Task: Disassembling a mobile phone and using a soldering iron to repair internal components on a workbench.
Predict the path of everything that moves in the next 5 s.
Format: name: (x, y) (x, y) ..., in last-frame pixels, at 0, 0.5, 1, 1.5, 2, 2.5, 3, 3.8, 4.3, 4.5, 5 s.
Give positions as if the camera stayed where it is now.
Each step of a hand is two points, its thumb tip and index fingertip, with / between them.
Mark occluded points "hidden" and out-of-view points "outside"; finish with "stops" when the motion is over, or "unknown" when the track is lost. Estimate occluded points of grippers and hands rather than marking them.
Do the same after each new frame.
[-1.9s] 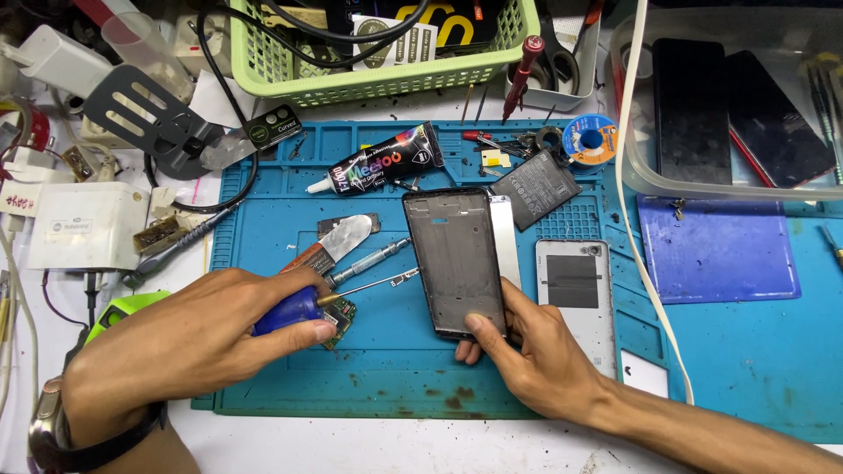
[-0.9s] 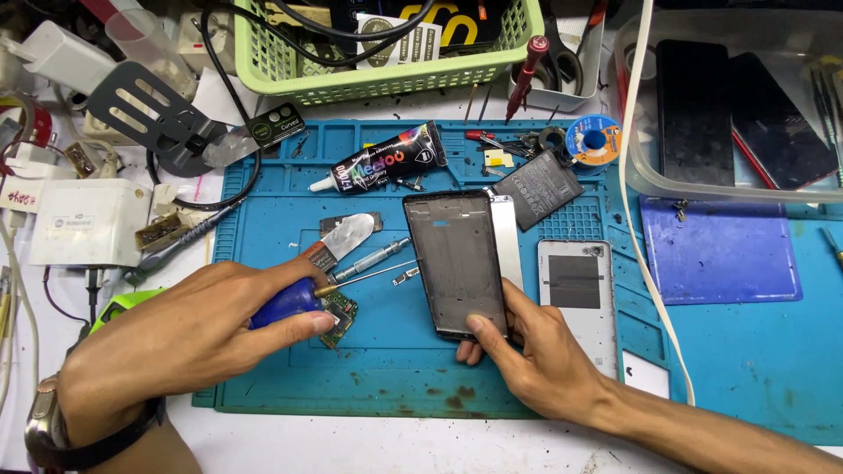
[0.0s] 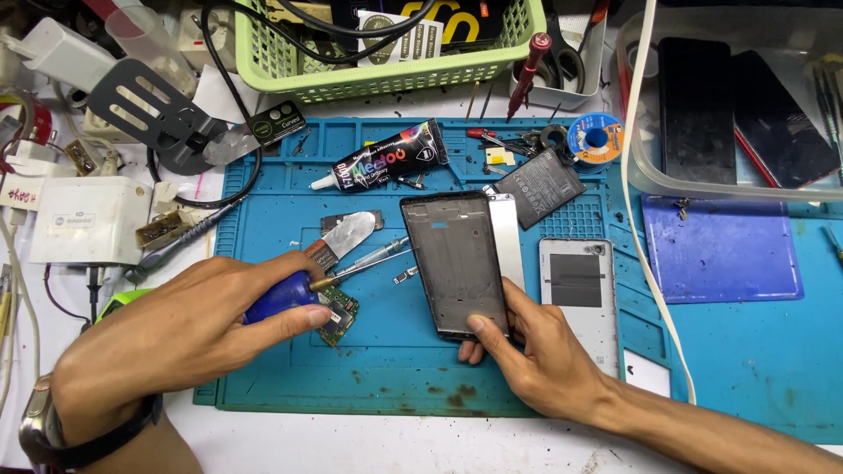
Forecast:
blue-handled tool with thin metal shaft: (302, 290) (301, 289) (305, 293) (302, 292) (298, 289) (298, 287) (298, 285) (294, 284) (297, 286) (292, 281) (259, 239)
left hand: (325, 318)/(331, 275) (322, 318)/(332, 272) (328, 322)/(328, 292) (324, 322)/(329, 281) (320, 319)/(328, 267) (320, 319)/(330, 270) (320, 318)/(322, 279) (317, 315)/(313, 282) (320, 319)/(326, 271) (316, 313)/(309, 283) (287, 254)/(270, 256)

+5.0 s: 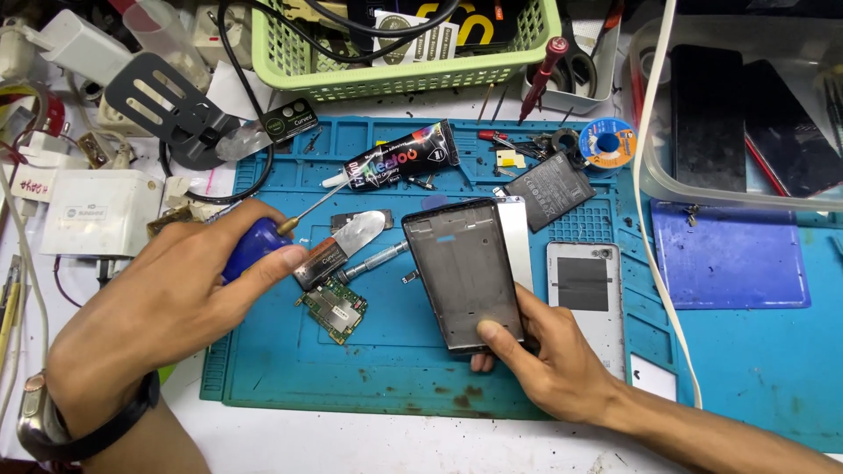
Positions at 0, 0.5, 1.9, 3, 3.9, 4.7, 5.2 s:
gray phone midframe with black rim: (466, 275) (474, 268) (472, 279) (470, 300) (478, 294) (467, 313) (465, 320)
blue-handled tool with thin metal shaft: (273, 236) (313, 290) (291, 276) (280, 290) (286, 295) (297, 293) (298, 293)
left hand: (300, 251)/(283, 253) (336, 321)/(336, 292) (319, 309)/(308, 288) (303, 320)/(299, 305) (306, 326)/(302, 306) (318, 325)/(317, 292) (322, 326)/(319, 299)
right hand: (482, 329)/(468, 303) (484, 318)/(473, 299) (495, 323)/(473, 306) (501, 312)/(500, 338) (511, 304)/(510, 326) (495, 318)/(518, 340) (494, 324)/(509, 348)

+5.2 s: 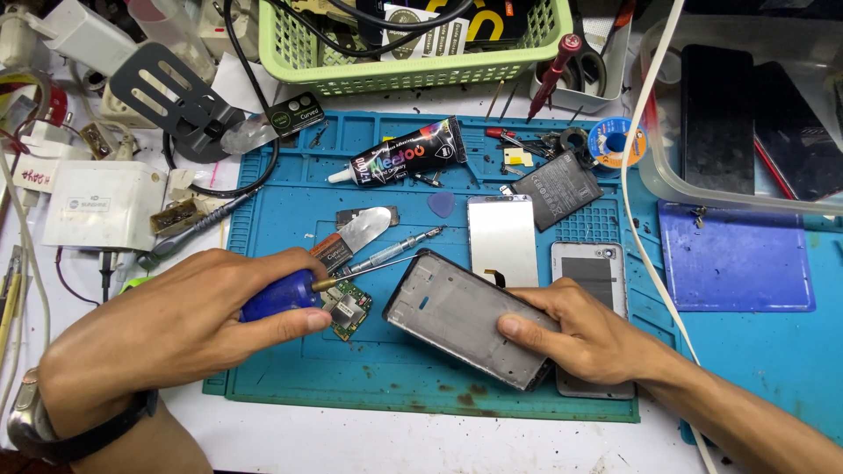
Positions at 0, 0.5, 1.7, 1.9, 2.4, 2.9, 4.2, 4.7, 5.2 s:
gray phone midframe with black rim: (472, 319) (462, 347) (469, 319) (471, 317) (469, 319) (467, 319) (466, 325) (466, 329) (471, 339)
blue-handled tool with thin metal shaft: (304, 288) (302, 272) (309, 289) (307, 287) (289, 281) (303, 290) (293, 297) (299, 297) (294, 304)
left hand: (328, 322)/(325, 295) (328, 302)/(305, 291) (332, 318)/(331, 285) (331, 317)/(334, 277) (310, 314)/(307, 291) (325, 317)/(322, 285) (311, 323)/(317, 278) (318, 325)/(319, 287) (313, 333)/(318, 309)
right hand: (502, 323)/(515, 347) (494, 348)/(492, 368) (497, 323)/(499, 347) (498, 320)/(506, 347) (496, 321)/(501, 348) (495, 321)/(489, 342) (494, 328)/(490, 346) (493, 331)/(500, 351) (502, 337)/(532, 358)

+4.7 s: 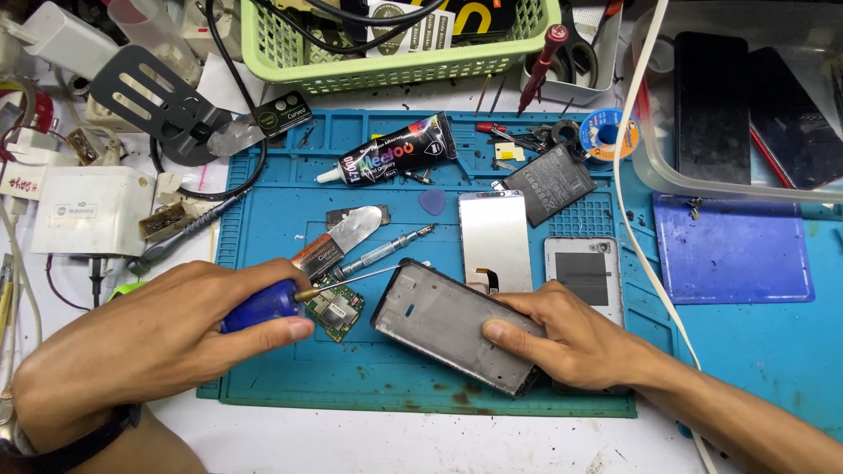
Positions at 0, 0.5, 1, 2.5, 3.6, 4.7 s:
gray phone midframe with black rim: (457, 327) (463, 337) (463, 327) (467, 301) (467, 300) (482, 266)
blue-handled tool with thin metal shaft: (287, 299) (282, 306) (268, 289) (277, 303) (290, 293) (305, 297)
left hand: (306, 327)/(309, 288) (301, 335)/(308, 310) (292, 319)/(295, 290) (297, 331)/(302, 290) (312, 322)/(314, 281) (327, 323)/(324, 298)
right hand: (484, 328)/(492, 349) (493, 334)/(525, 354) (493, 326)/(518, 347) (497, 307)/(512, 333) (495, 306)/(506, 332) (508, 290)/(497, 300)

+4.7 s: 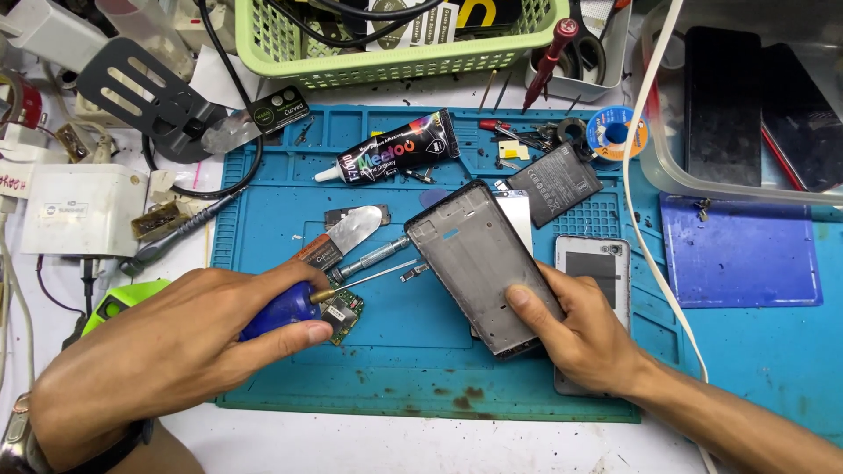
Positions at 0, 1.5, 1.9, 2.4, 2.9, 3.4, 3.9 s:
gray phone midframe with black rim: (485, 270) (484, 284) (481, 287) (483, 289) (481, 290) (483, 287) (475, 309)
blue-handled tool with thin metal shaft: (303, 302) (281, 292) (286, 293) (282, 294) (284, 293) (286, 293) (263, 260)
left hand: (325, 330)/(323, 302) (303, 321)/(306, 286) (309, 324)/(313, 282) (304, 324)/(310, 285) (309, 324)/(309, 289) (310, 325)/(315, 285) (292, 283)/(287, 258)
right hand: (511, 295)/(500, 304) (512, 301)/(510, 319) (508, 304)/(517, 327) (512, 303)/(514, 323) (510, 302)/(512, 323) (510, 300)/(511, 322) (502, 320)/(506, 338)

